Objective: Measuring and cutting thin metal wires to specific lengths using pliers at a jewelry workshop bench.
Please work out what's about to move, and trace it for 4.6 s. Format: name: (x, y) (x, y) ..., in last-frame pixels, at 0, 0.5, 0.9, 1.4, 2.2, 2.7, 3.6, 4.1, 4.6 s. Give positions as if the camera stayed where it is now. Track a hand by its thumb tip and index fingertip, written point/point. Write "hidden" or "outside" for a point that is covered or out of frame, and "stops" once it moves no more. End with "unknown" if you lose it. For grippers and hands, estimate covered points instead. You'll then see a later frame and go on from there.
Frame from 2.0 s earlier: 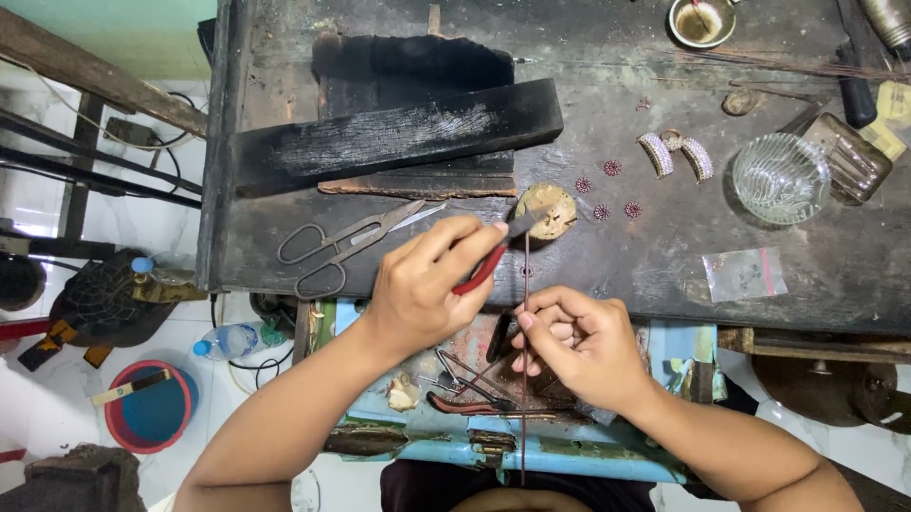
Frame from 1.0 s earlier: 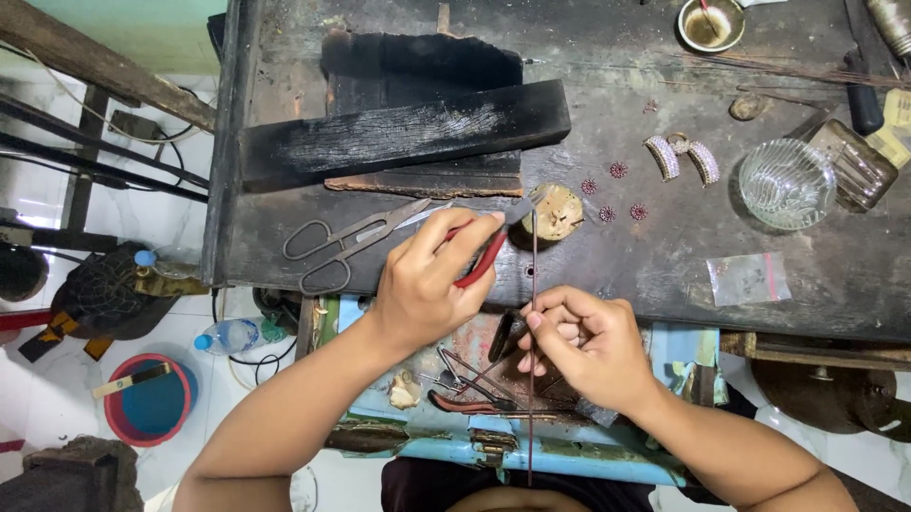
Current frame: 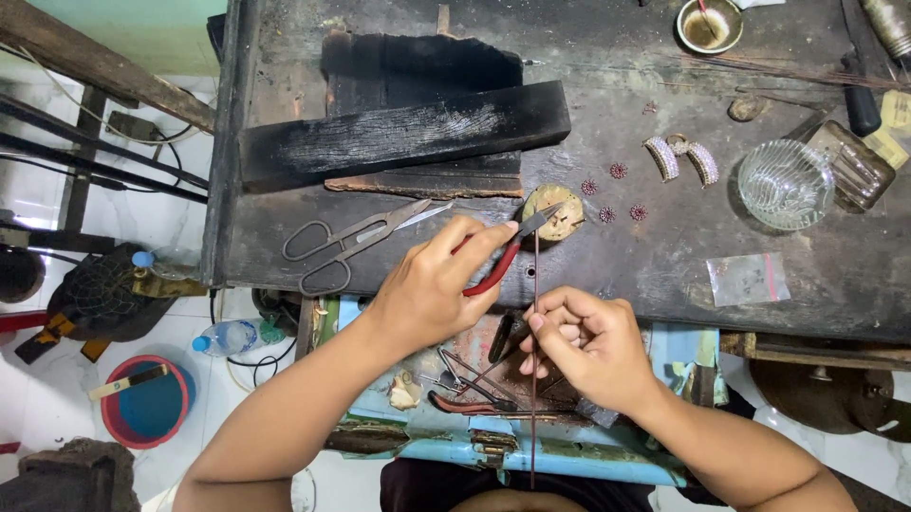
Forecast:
red-handled pliers: (511, 243) (501, 237) (511, 244) (503, 240) (501, 236) (501, 239) (533, 284) (543, 255) (551, 250)
long thin copper wire: (535, 351) (535, 349) (534, 348) (535, 345) (540, 342) (540, 342) (656, 273) (586, 347) (866, 165)
left hand: (493, 269)/(511, 235) (490, 259)/(505, 229) (492, 267)/(508, 237) (493, 266)/(508, 237) (492, 263)/(507, 231) (490, 261)/(506, 231) (522, 310)/(554, 282) (529, 271)/(564, 260) (541, 249)/(563, 269)
right hand: (536, 320)/(525, 326) (535, 320)/(525, 326) (532, 319)/(524, 325) (534, 314)/(527, 320) (542, 309)/(531, 312) (541, 309)/(531, 311) (675, 246)/(660, 243) (572, 330)/(570, 338) (833, 180)/(845, 173)

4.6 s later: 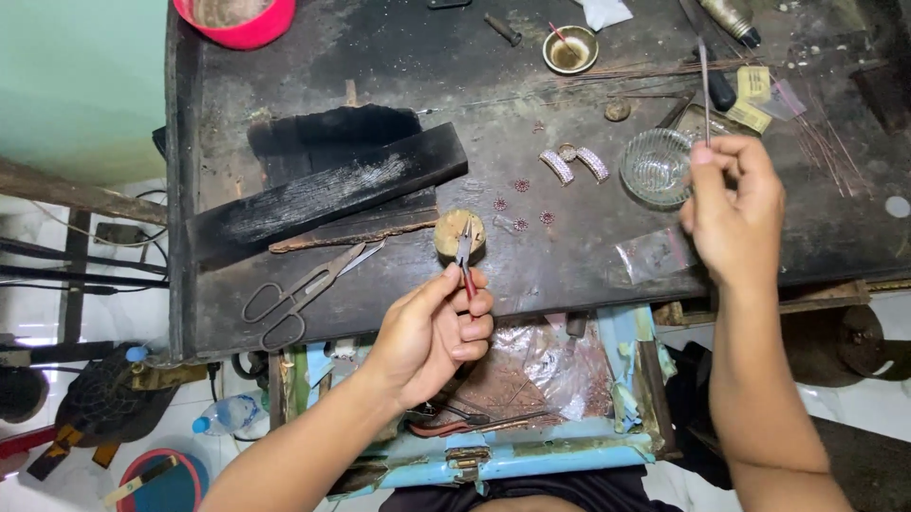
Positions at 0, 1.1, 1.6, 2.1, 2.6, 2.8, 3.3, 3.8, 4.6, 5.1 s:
red-handled pliers: (465, 267) (474, 266) (563, 351) (545, 356) (436, 299) (402, 294) (428, 265) (418, 266) (435, 277) (436, 274)
long thin copper wire: (707, 142) (870, 168) (773, 203) (680, 236) (653, 137) (491, 284) (479, 308) (474, 324) stops
ribbed clear glass bowl: (659, 168) (784, 206) stops
left hand: (456, 269)/(479, 282) (467, 265)/(486, 283) (576, 342)/(585, 370) (555, 359)/(571, 369) (449, 318)/(467, 295) (416, 300)/(413, 265) (425, 295)/(422, 245) (419, 290)/(419, 252) (426, 300)/(428, 266) (429, 295)/(430, 263)
right hand: (687, 160)/(696, 152) (761, 220)/(846, 169) (614, 324)/(620, 294) (639, 226)/(641, 233) (653, 182)/(631, 184) (502, 287)/(480, 280) (478, 299)/(460, 293) (474, 312)/(458, 309) (475, 316)/(462, 316) (475, 317)/(461, 318)

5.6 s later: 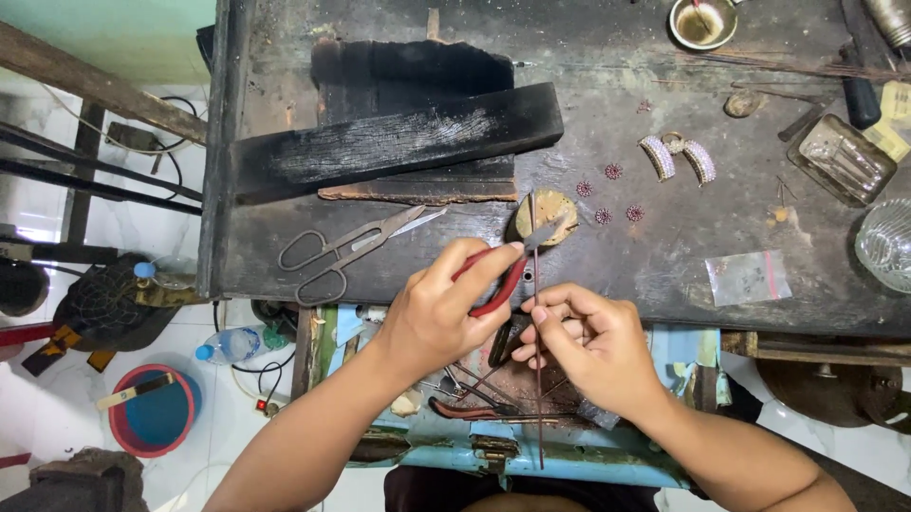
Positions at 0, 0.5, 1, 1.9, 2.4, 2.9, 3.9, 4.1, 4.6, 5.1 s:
red-handled pliers: (514, 262) (512, 257) (509, 261) (498, 245) (499, 245) (497, 248) (493, 247) (496, 252) (500, 257) (504, 258)
left hand: (500, 282)/(514, 252) (504, 287)/(509, 250) (504, 288)/(504, 246) (491, 279)/(498, 241) (494, 282)/(500, 244) (493, 284)/(498, 242) (487, 285)/(493, 241) (487, 288)/(493, 240) (489, 281)/(503, 248) (490, 281)/(505, 250)
right hand: (538, 317)/(524, 313) (536, 317)/(522, 318) (535, 318)/(522, 321) (540, 318)/(532, 327) (538, 321)/(536, 333) (539, 321)/(536, 333) (538, 326)/(534, 341) (539, 326)/(536, 340) (539, 317)/(526, 322) (540, 310)/(526, 310)

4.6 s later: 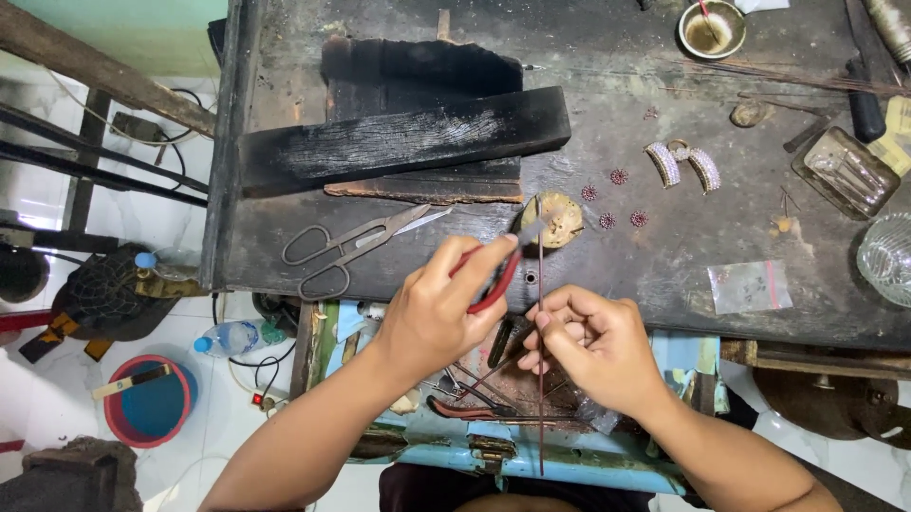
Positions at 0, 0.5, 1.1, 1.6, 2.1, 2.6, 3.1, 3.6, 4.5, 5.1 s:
long thin copper wire: (541, 337) (542, 327) (542, 318) (542, 318) (541, 316) (543, 317) (542, 315) (542, 299) (542, 293) (541, 290)
right hand: (542, 318)/(528, 322) (543, 310)/(529, 310) (545, 301)/(531, 299) (545, 299)/(528, 294) (544, 298)/(530, 294) (545, 300)/(529, 294) (544, 298)/(530, 291) (543, 291)/(529, 284) (544, 286)/(528, 277) (542, 283)/(528, 274)

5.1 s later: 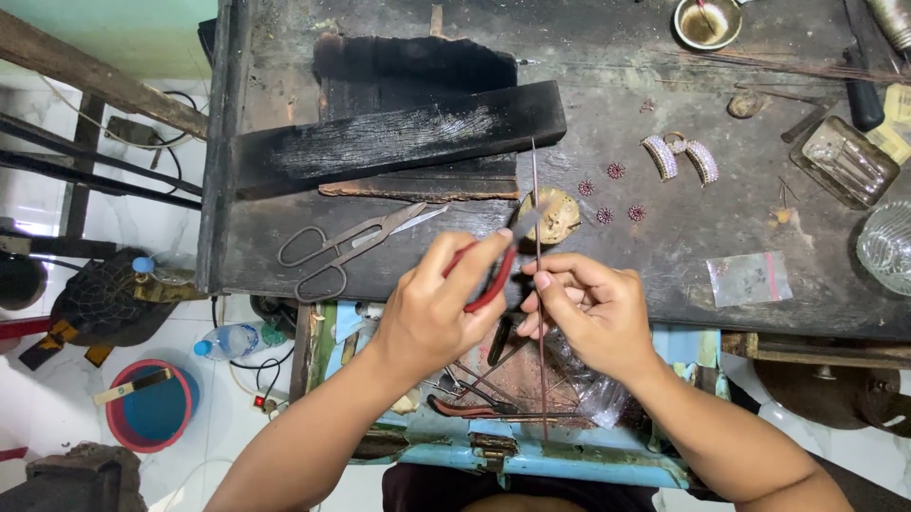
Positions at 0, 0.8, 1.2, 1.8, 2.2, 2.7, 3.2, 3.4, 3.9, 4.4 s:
long thin copper wire: (539, 287) (541, 283) (540, 283) (540, 277) (539, 272) stops

